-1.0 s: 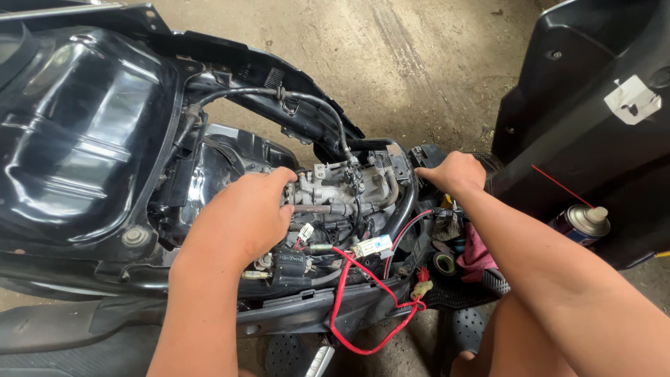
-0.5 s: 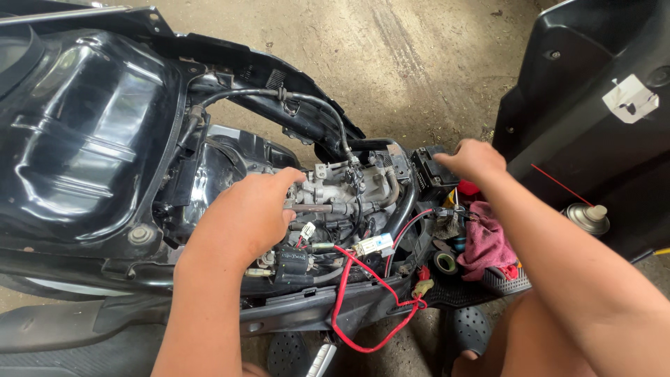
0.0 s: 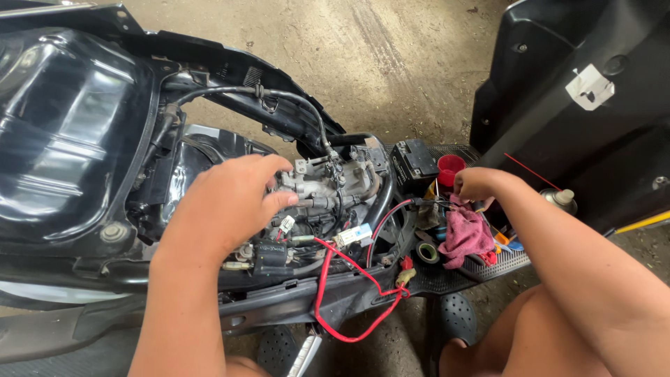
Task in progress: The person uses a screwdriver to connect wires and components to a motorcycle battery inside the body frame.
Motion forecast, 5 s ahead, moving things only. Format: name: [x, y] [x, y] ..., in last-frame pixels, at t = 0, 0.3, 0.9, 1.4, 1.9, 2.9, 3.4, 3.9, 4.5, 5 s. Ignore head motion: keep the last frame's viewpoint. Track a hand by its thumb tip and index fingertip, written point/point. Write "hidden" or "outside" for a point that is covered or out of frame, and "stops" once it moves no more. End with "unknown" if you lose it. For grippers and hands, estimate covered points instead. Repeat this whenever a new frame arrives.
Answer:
red and black wire harness with connector: [417, 202] [417, 202] [416, 201] [422, 200] [429, 188] [451, 191] [436, 180] [431, 171] [431, 171] [439, 201]
pink rag: [465, 235] [465, 235] [465, 235] [465, 235] [465, 235] [465, 235] [462, 238] [465, 232] [471, 228] [479, 239]
left hand: [295, 196]/[285, 166] [309, 192]/[302, 173] [327, 203]/[322, 189] [336, 207]/[335, 193] [366, 214]/[366, 196] [399, 215]/[407, 201] [383, 207]/[389, 200] [382, 203]/[386, 200] [381, 207]/[389, 191] [405, 217]/[410, 210]
right hand: [463, 200]/[456, 198] [459, 207]/[448, 203] [434, 208]/[427, 197] [450, 210]/[440, 200] [435, 198]/[432, 188] [454, 183]/[444, 174] [455, 200]/[441, 188] [463, 191]/[460, 193] [468, 166]/[468, 176] [475, 201]/[466, 198]

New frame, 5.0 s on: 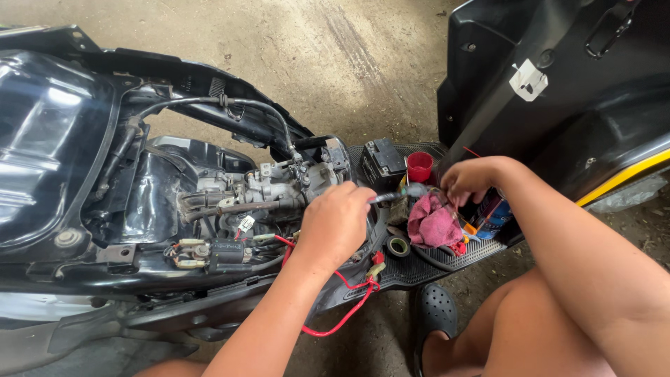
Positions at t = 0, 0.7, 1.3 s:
red and black wire harness with connector: [408, 193] [387, 205] [388, 189]
left hand: [366, 206]/[371, 199] [361, 215]/[378, 201] [225, 212]/[212, 200]
right hand: [449, 193]/[441, 191] [428, 151]/[421, 159] [318, 153]/[336, 151]

